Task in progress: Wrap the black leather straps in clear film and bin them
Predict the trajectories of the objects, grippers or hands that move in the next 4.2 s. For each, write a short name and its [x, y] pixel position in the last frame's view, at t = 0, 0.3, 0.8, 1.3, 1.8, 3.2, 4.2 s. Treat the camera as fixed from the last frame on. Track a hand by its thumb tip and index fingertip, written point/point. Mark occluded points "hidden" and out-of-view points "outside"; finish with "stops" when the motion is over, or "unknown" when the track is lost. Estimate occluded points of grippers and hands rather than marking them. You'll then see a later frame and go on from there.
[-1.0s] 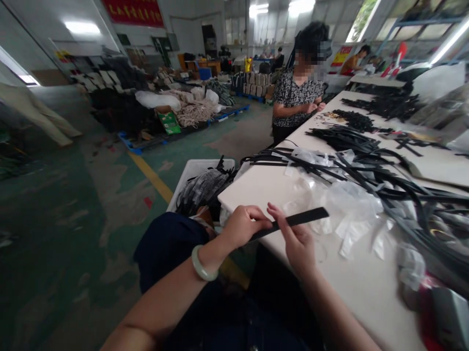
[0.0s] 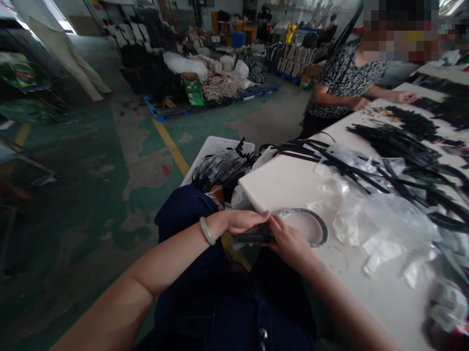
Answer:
black leather strap in clear film: [304, 214] [296, 212] [292, 214] [297, 228] [231, 241] hidden hidden
left hand: [273, 214]/[271, 237] [247, 222]/[243, 221] [250, 225]/[249, 228] [247, 241]/[247, 251] [185, 239]/[183, 252] unknown
right hand: [265, 242]/[264, 217] [267, 228]/[277, 225] [268, 229]/[275, 224] [256, 241]/[258, 240] [254, 255]/[269, 244] [209, 190]/[205, 179] [277, 219]/[268, 225]

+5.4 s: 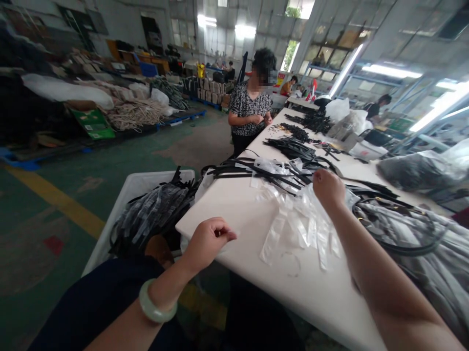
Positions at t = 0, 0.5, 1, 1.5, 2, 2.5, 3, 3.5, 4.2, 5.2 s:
clear film sleeve: [209, 255] [195, 266] [191, 265] [185, 262] [183, 264] [183, 261] [189, 262] [199, 267] [222, 283] [228, 278]
black leather strap: hidden [319, 184] [309, 203] [297, 230] [286, 233] [272, 240] [279, 238] [276, 236] [301, 284] [270, 265]
left hand: [237, 235]/[231, 240] [232, 234]/[228, 238] [218, 232]/[214, 233] [202, 239]/[200, 242] [205, 239]/[202, 243] [199, 241]/[199, 243] [204, 243]/[205, 244] [210, 251]/[209, 252] [232, 273]/[231, 274] [237, 270]/[235, 273]
right hand: [314, 178]/[314, 176] [298, 183]/[302, 182] [290, 206]/[288, 205] [277, 227]/[283, 228] [229, 209]/[233, 205] [220, 236]/[222, 234] [229, 235]/[231, 235] [224, 247]/[223, 249] [247, 261]/[250, 264] [256, 266]/[254, 268]

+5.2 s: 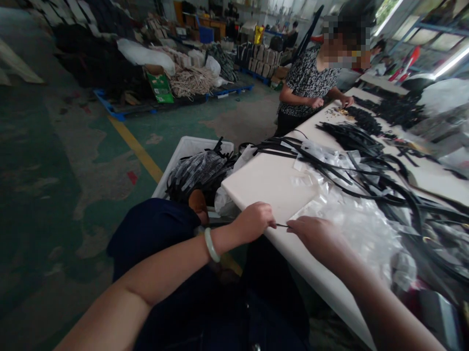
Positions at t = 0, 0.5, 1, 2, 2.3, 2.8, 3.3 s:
clear film sleeve: [264, 229] [269, 229] [242, 227] [261, 240] [250, 238] [321, 210] [312, 232]
black leather strap: [308, 232] [307, 231] [311, 222] [300, 224] [268, 232] [343, 209] [336, 233]
left hand: [274, 225]/[271, 228] [279, 227]/[277, 228] [261, 216]/[263, 223] [280, 233]/[276, 234] [282, 223]/[281, 225] [256, 203]/[252, 209] [273, 235]/[267, 244]
right hand: [294, 228]/[289, 230] [291, 230]/[284, 224] [356, 240]/[353, 229] [326, 198]/[313, 199] [277, 223]/[272, 209] unknown

